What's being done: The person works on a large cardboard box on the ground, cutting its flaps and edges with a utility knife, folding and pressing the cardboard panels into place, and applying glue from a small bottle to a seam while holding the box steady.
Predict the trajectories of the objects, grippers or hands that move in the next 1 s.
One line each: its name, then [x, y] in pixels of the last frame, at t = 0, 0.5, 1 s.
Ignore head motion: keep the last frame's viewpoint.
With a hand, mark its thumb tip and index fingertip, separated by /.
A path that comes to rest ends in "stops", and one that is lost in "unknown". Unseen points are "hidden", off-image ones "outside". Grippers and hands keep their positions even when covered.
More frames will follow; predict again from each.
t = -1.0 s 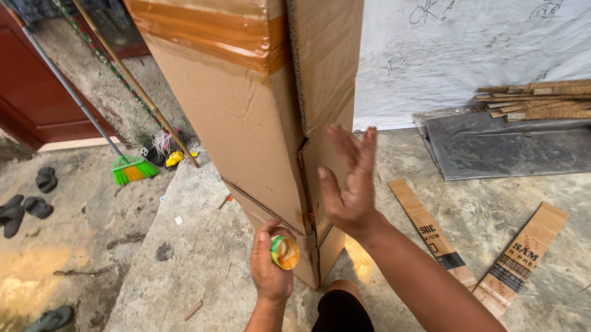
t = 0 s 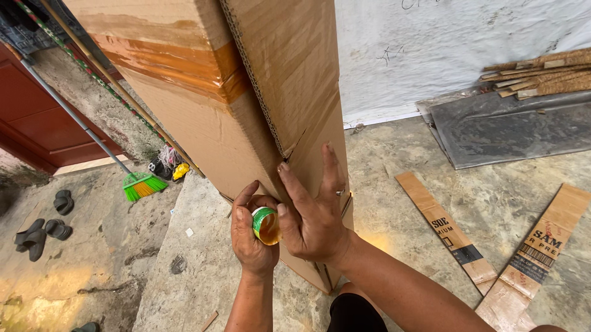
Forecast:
right hand: [286, 204]/[284, 169] [265, 198]/[273, 154] [271, 225]/[282, 174]

